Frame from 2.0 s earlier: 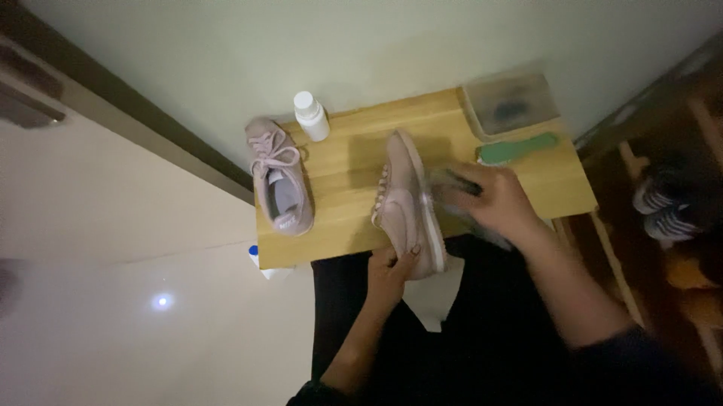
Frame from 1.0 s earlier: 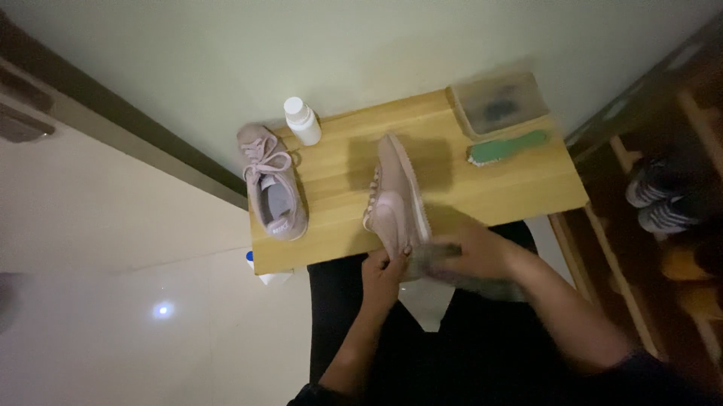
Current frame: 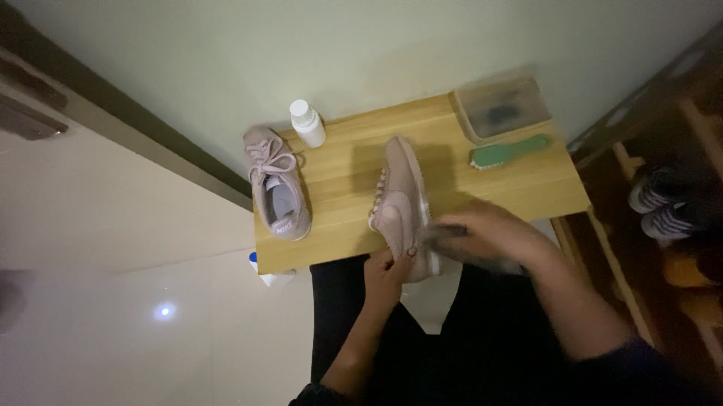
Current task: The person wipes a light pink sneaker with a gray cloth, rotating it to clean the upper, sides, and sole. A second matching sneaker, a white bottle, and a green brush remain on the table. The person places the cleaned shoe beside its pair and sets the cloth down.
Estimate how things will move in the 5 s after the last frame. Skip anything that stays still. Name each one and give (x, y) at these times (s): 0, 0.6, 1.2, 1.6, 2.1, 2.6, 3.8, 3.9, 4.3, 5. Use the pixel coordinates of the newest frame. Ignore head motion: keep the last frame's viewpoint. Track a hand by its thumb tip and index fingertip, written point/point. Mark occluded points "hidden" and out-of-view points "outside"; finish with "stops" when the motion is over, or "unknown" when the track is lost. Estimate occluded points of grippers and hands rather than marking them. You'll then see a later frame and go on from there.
light pink sneaker: (402, 209) (402, 208) (402, 212) (401, 212) (401, 212) (405, 210) (409, 210) (407, 210) (415, 211) (408, 222)
gray cloth: (450, 241) (448, 242) (441, 212) (442, 207) (433, 212) (446, 224) (450, 281) (455, 286) (486, 273) (450, 236)
left hand: (407, 252)/(410, 263) (406, 254)/(406, 266) (408, 256)/(411, 262) (409, 254)/(413, 254) (406, 256)/(411, 258) (411, 255)/(415, 259) (410, 255)/(414, 255) (414, 252)/(415, 244) (432, 240)/(423, 226) (386, 233)/(406, 212)
right hand: (449, 239)/(437, 223) (441, 244)/(435, 234) (432, 201)/(425, 180) (432, 194)/(426, 175) (424, 206)/(419, 184) (435, 219)/(426, 204) (447, 286)/(443, 272) (445, 288)/(441, 274) (485, 277)/(487, 258) (444, 241)/(455, 228)

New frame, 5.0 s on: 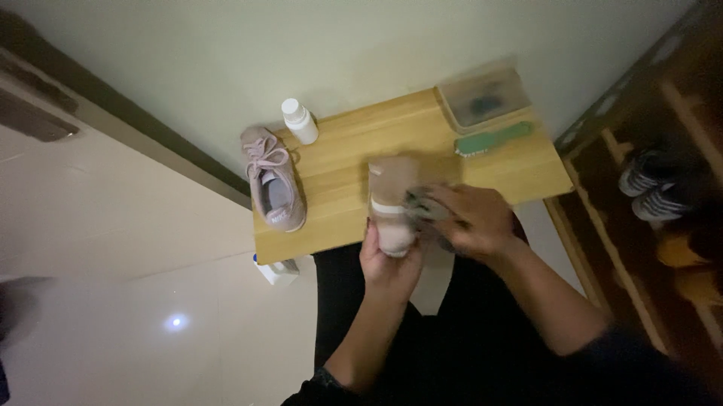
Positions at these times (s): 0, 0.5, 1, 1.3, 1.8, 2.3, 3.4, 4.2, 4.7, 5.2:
light pink sneaker: (392, 203) (379, 206) (387, 209) (381, 216) (388, 223) (391, 226) (386, 247) (391, 233) stops
gray cloth: (429, 212) (426, 200) (421, 230) (431, 207) (400, 248) (427, 189) (375, 178) (410, 152) (426, 195) (438, 200)
left hand: (372, 214)/(390, 193) (344, 231)/(372, 211) (353, 236)/(385, 216) (343, 247)/(376, 229) (356, 260)/(377, 247) (360, 262)/(376, 245) (347, 272)/(361, 256) (350, 271)/(363, 257) (356, 270)/(367, 260) (357, 277)/(369, 251)
right hand: (424, 217)/(435, 204) (424, 178)/(419, 178) (415, 209)/(423, 219) (430, 183)/(430, 174) (400, 246)/(398, 242) (427, 186)/(427, 174) (372, 177)/(378, 174) (415, 149)/(424, 153) (429, 182)/(428, 172) (433, 175)/(428, 167)

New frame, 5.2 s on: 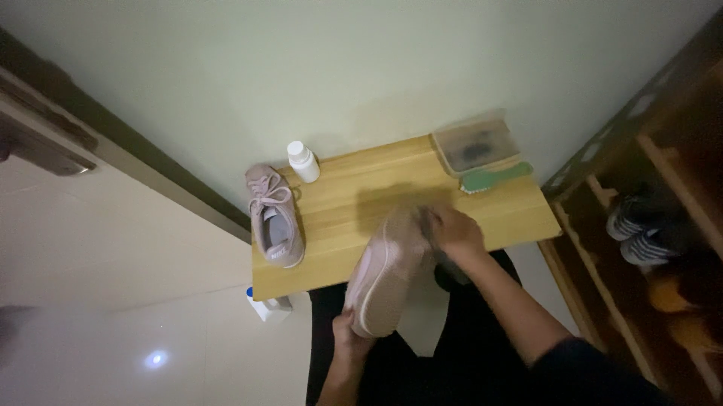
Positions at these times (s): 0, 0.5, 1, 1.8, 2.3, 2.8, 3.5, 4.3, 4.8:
light pink sneaker: (386, 271) (387, 268) (376, 233) (388, 238) (383, 233) (388, 230) stops
gray cloth: (435, 239) (421, 238) (441, 229) (443, 231) (426, 204) (387, 195) (404, 210) (411, 221) (414, 228)
left hand: (355, 313)/(366, 288) (367, 318)/(371, 286) (389, 292)/(383, 263) (387, 207)/(366, 181) (368, 206)/(357, 179) (380, 201)/(359, 173) (380, 204)/(359, 181) (385, 205)/(370, 181) (387, 202)/(365, 181)
right hand: (430, 215)/(425, 207) (418, 208)/(413, 202) (436, 193)/(441, 204) (433, 195)/(436, 191) (404, 162)/(422, 164) (369, 169)/(376, 165) (388, 174)/(392, 180) (398, 186)/(399, 193) (405, 196)/(407, 203)

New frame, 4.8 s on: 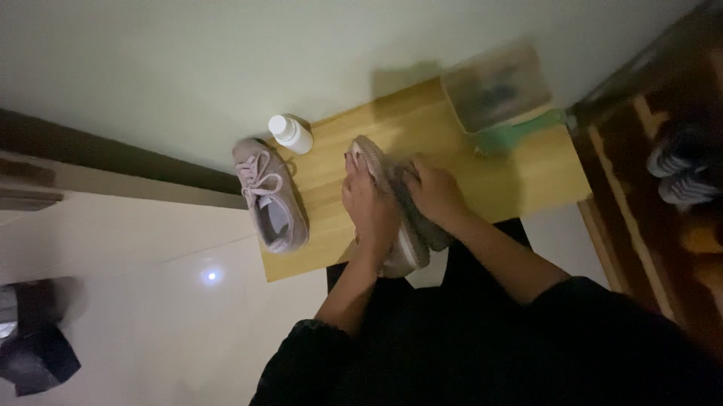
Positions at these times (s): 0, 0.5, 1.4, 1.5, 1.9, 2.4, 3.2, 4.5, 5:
gray cloth: (418, 206) (423, 223) (417, 231) (423, 229) (424, 237) (412, 207) (393, 171) (398, 172) (407, 175)
left hand: (387, 177)/(360, 153) (383, 177)/(358, 157) (370, 183)/(359, 153) (374, 184)/(362, 152) (371, 189)/(360, 153) (368, 184)/(356, 154) (374, 165)/(355, 149) (374, 172)/(363, 160) (373, 180)/(365, 170)
right hand: (406, 173)/(409, 177) (417, 190)/(421, 196) (422, 210)/(424, 185) (427, 210)/(427, 182) (426, 220)/(422, 192) (417, 189)/(412, 160) (386, 149)/(386, 141) (398, 154)/(397, 146) (410, 156)/(407, 147)

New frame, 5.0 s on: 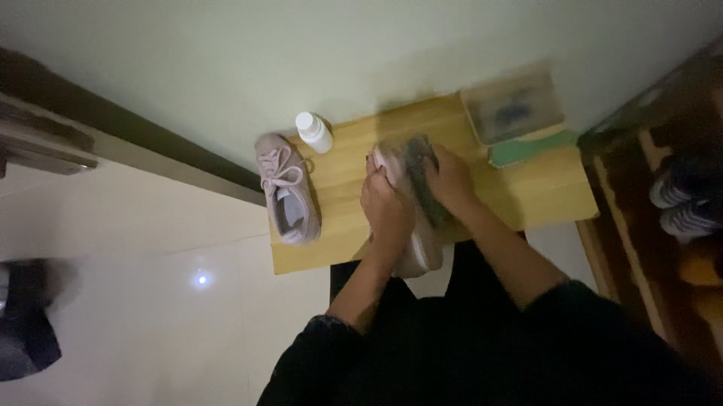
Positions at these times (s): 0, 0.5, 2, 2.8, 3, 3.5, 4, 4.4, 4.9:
light pink sneaker: (407, 213) (406, 212) (339, 207) (334, 203) stops
gray cloth: (424, 178) (440, 208) (448, 204) (443, 235) (453, 245) (444, 262) (420, 141) (423, 173) (423, 173)
left hand: (392, 180)/(384, 169) (391, 184)/(384, 165) (346, 172)/(330, 169) (405, 232)/(419, 218) (423, 234)/(426, 212) (418, 227)/(430, 210) (373, 181)/(381, 179) (416, 228)/(416, 218) (477, 120)/(474, 120)
right hand: (429, 159)/(425, 152) (444, 192)/(441, 193) (451, 206)/(456, 199) (479, 251)/(463, 213) (472, 253)/(455, 218) (454, 245)/(459, 232) (457, 170)/(458, 162) (513, 169)/(513, 167) (546, 158)/(591, 118)

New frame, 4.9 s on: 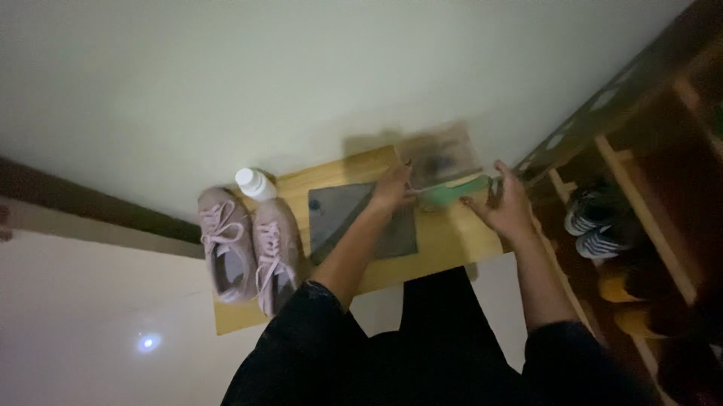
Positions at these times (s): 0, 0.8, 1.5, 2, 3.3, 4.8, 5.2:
green brush: (455, 192) (460, 202) (460, 148) (437, 147) (435, 160) stops
clear plastic container: (438, 157) (457, 144) stops
left hand: (408, 169)/(406, 168) (417, 169)/(418, 174) (364, 248)/(363, 221) (339, 278)/(341, 252) (352, 256)/(349, 218) (263, 272)/(253, 261) (270, 281)/(266, 271)
right hand: (465, 202)/(497, 166) (478, 217)/(468, 206) (474, 172)/(472, 156) (448, 165)/(449, 155) (390, 237)/(376, 234) (373, 294)/(377, 267) (355, 299)/(348, 284)

